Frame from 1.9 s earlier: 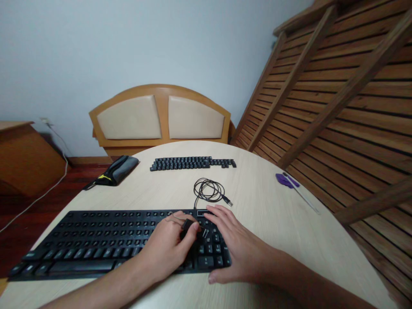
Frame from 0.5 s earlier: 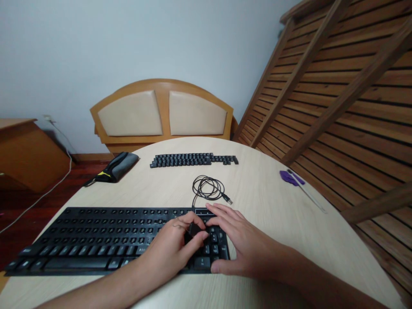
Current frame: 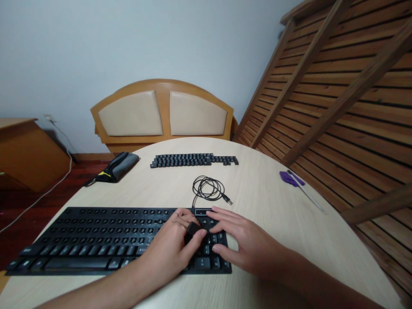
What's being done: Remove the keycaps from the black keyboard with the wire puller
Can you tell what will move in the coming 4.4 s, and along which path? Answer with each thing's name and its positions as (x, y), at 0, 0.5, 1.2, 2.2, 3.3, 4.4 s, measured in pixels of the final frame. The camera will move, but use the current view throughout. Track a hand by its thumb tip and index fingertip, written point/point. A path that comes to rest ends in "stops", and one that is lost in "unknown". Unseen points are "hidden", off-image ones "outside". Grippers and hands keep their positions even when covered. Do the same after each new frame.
wire keycap puller with black handle: (194, 229) (194, 227) (193, 224) (188, 222) (186, 215) (187, 215)
black keycap: hidden hidden hidden hidden (230, 208) (237, 179)
left hand: (204, 229)/(204, 239) (203, 226)/(203, 244) (204, 223)/(208, 242) (202, 219)/(204, 235) (198, 212)/(203, 223) (199, 212)/(202, 226)
right hand: (217, 249)/(209, 234) (214, 241)/(208, 237) (215, 239)/(210, 238) (215, 239)/(212, 235) (232, 211)/(230, 207) (239, 181)/(236, 181)

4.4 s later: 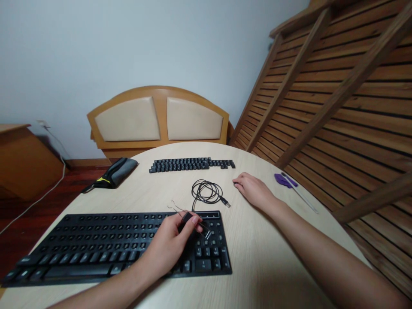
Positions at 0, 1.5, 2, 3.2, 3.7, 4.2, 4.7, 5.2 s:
black keyboard: (124, 245) (124, 245) (124, 245) (171, 242) (214, 222) (218, 207) (224, 203) (222, 199)
wire keycap puller with black handle: (187, 219) (187, 218) (186, 218) (177, 208) (176, 208) (174, 206) (173, 198) (156, 179)
black keycap: (234, 182) (230, 166) (230, 165) hidden hidden hidden hidden hidden
left hand: (198, 215)/(202, 228) (200, 215)/(203, 229) (199, 216)/(202, 227) (188, 207)/(193, 215) (186, 208)/(190, 217) (185, 203)/(187, 214) (184, 197)/(186, 204) (168, 175)/(169, 182)
right hand: (236, 184)/(233, 184) (231, 168)/(229, 165) (230, 167)/(228, 162) (236, 221)/(227, 212) (259, 198)/(251, 196) (261, 183)/(258, 181) (233, 199)/(232, 188) (232, 193)/(232, 186)

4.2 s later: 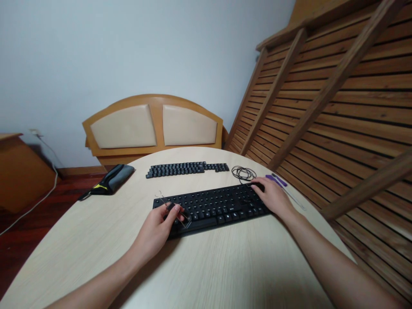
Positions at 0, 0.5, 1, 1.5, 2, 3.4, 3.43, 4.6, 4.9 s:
black keyboard: (214, 209) (218, 203) (217, 200) (218, 196) stops
wire keycap puller with black handle: (171, 208) (170, 200) (153, 182) (150, 190) (149, 191) (147, 195) (147, 195) (141, 192) (140, 192)
left hand: (182, 204)/(184, 215) (180, 199)/(183, 206) (165, 179)/(166, 186) (155, 191)/(158, 198) (155, 193)/(155, 197) (156, 192)/(156, 207) (155, 191)/(156, 206) (150, 187)/(154, 205) (150, 187)/(156, 198)
right hand: (253, 184)/(251, 182) (228, 199)/(226, 189) (226, 194)/(227, 187) (157, 204)/(155, 195) (158, 202)/(155, 203) (161, 215)/(158, 213) (161, 215)/(158, 213) (164, 205)/(161, 202) (167, 198)/(165, 196)

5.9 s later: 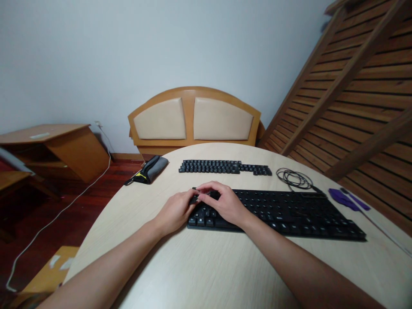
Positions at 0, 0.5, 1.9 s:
wire keycap puller with black handle: (196, 194) (202, 194) (212, 185)
black keycap: hidden (192, 197) (178, 173)
left hand: (196, 202)/(200, 199) (192, 195)/(200, 194) (179, 175)/(179, 174)
right hand: (199, 196)/(196, 191) (207, 184)/(210, 179) (223, 170)/(224, 173)

